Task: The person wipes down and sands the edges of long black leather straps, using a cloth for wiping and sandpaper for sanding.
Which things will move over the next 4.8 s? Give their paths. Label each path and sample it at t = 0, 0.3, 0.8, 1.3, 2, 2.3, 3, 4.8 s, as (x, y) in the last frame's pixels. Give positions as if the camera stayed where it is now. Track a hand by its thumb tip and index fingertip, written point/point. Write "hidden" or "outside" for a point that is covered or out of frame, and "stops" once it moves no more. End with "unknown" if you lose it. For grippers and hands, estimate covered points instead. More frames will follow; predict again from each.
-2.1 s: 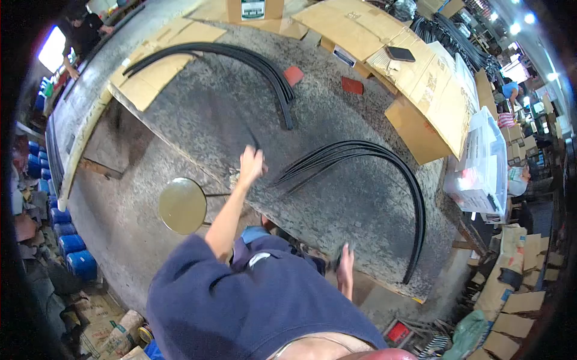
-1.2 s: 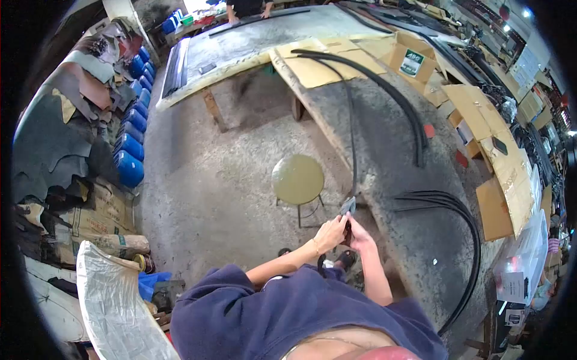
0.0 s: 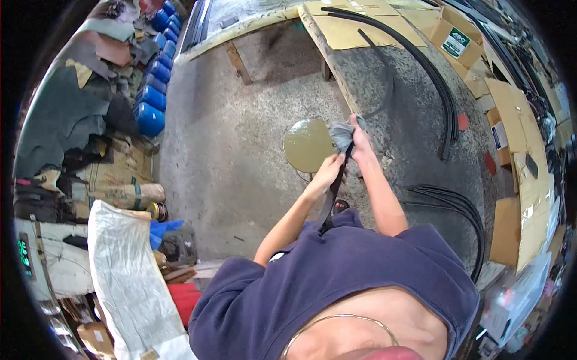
grey wiping cloth: (343, 133) (394, 92) (395, 97) (346, 99) (345, 120) (344, 126) (395, 115) (336, 223)
long black leather strap: (377, 112) (364, 138) (351, 156) (289, 175) (275, 172) (310, 177) (360, 161) (135, 85)
left hand: (342, 153)/(345, 166) (325, 178)/(320, 178) (318, 186)/(312, 194) (271, 200)/(271, 207) (276, 175)/(277, 183) (308, 184)/(307, 192) (359, 167)/(358, 173) unknown
right hand: (356, 115)/(339, 121) (403, 81)/(390, 82) (410, 85)/(399, 87) (357, 76)/(347, 84) (374, 121)/(352, 106) (366, 97)/(348, 103) (406, 73)/(400, 89) (328, 185)/(322, 188)

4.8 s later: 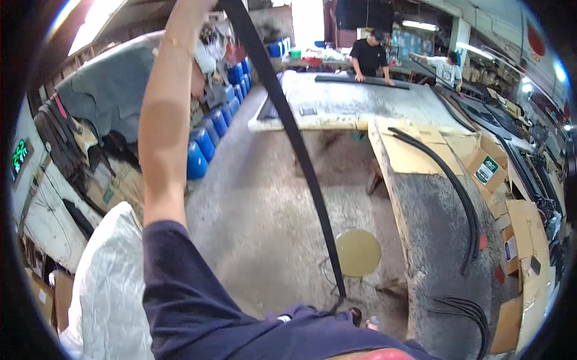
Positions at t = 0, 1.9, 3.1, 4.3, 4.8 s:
grey wiping cloth: (372, 321) outside outside outside hidden
long black leather strap: (298, 144) outside (489, 342) (485, 337) hidden
right hand: (374, 288)/(366, 291) outside outside outside outside

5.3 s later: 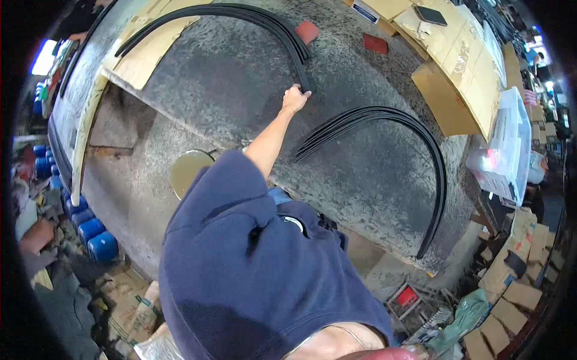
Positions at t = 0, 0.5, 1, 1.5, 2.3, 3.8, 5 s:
grey wiping cloth: hidden hidden (335, 233) (253, 219) (213, 248) (190, 147) (118, 261)
long black leather strap: (239, 16) (241, 24) (202, 80) (207, 135) (162, 185) (184, 140) (153, 297)
left hand: (308, 95)/(299, 91) (283, 99)/(281, 98) (249, 164)/(255, 169) (263, 224)/(257, 221) (217, 251)/(214, 237) (187, 215)/(190, 217) (154, 305)/(160, 304)
right hand: (385, 263)/(384, 268) (340, 248)/(342, 253) (336, 224)/(334, 219) (256, 216)/(251, 218) (208, 240)/(208, 243) (189, 130)/(184, 145) (103, 255)/(108, 252)

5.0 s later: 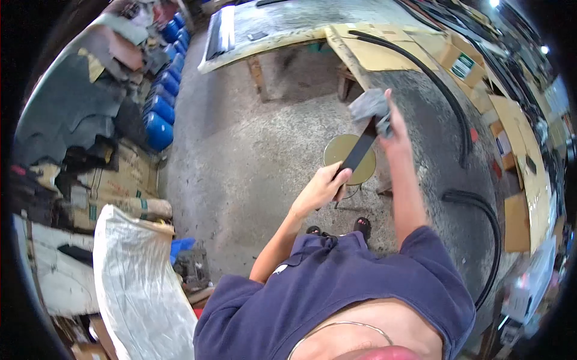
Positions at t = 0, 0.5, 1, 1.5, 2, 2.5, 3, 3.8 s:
grey wiping cloth: (372, 109) (409, 117) (468, 133) (487, 131) (476, 137) (394, 146) (387, 125) (499, 133)
long black leather strap: (347, 166) (390, 168) (437, 152) (468, 168) (438, 150) (386, 154) (367, 181) (430, 180)
left hand: (346, 172)/(342, 181) (401, 166)/(397, 175) (442, 150)/(437, 160) (463, 174)/(458, 184) (440, 151)/(436, 163) (390, 153)/(390, 166) (366, 187)/(363, 198) (422, 181)/(415, 191)
right hand: (393, 90)/(376, 95) (438, 89)/(420, 94) (492, 132)/(470, 121) (505, 120)/(492, 119) (490, 141)/(482, 127) (390, 154)/(388, 150) (416, 106)/(405, 107) (511, 132)/(506, 124)

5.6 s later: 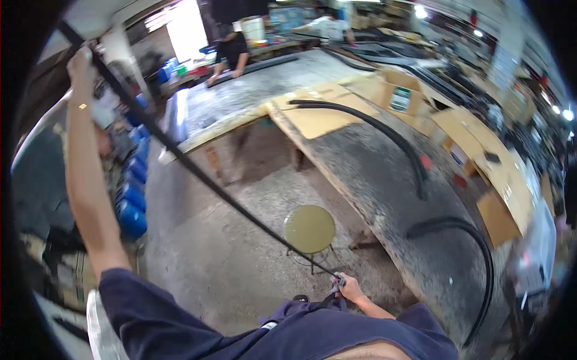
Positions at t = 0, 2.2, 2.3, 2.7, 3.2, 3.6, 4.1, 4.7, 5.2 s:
grey wiping cloth: (337, 283) hidden (412, 350) (448, 351) (466, 328) (463, 347) (446, 355) hidden hidden
long black leather strap: (194, 169) hidden (502, 261) (494, 247) (487, 245) (495, 263) (491, 267) (474, 231) (469, 229)

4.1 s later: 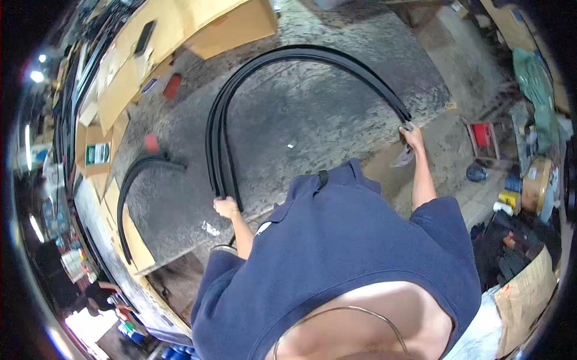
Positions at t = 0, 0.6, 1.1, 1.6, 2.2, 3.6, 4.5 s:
grey wiping cloth: (405, 151) hidden hidden hidden hidden (268, 248) (233, 297)
long black leather strap: (298, 58) (228, 94) (226, 98) (210, 111) hidden hidden hidden
long black leather strap: hidden hidden hidden hidden (124, 193) (164, 261) (176, 287)
left hand: (228, 199)/(220, 198) (241, 217)/(230, 222) (237, 204)/(232, 208) (214, 205)/(215, 211) (183, 161)/(183, 164) (227, 276)/(235, 275) (237, 303)/(240, 301)
right hand: (401, 129)/(408, 124) (391, 131)/(398, 126) (380, 123)/(385, 117) (348, 152)/(354, 146) (320, 155)/(329, 150) (258, 249)/(264, 243) (225, 291)/(231, 293)

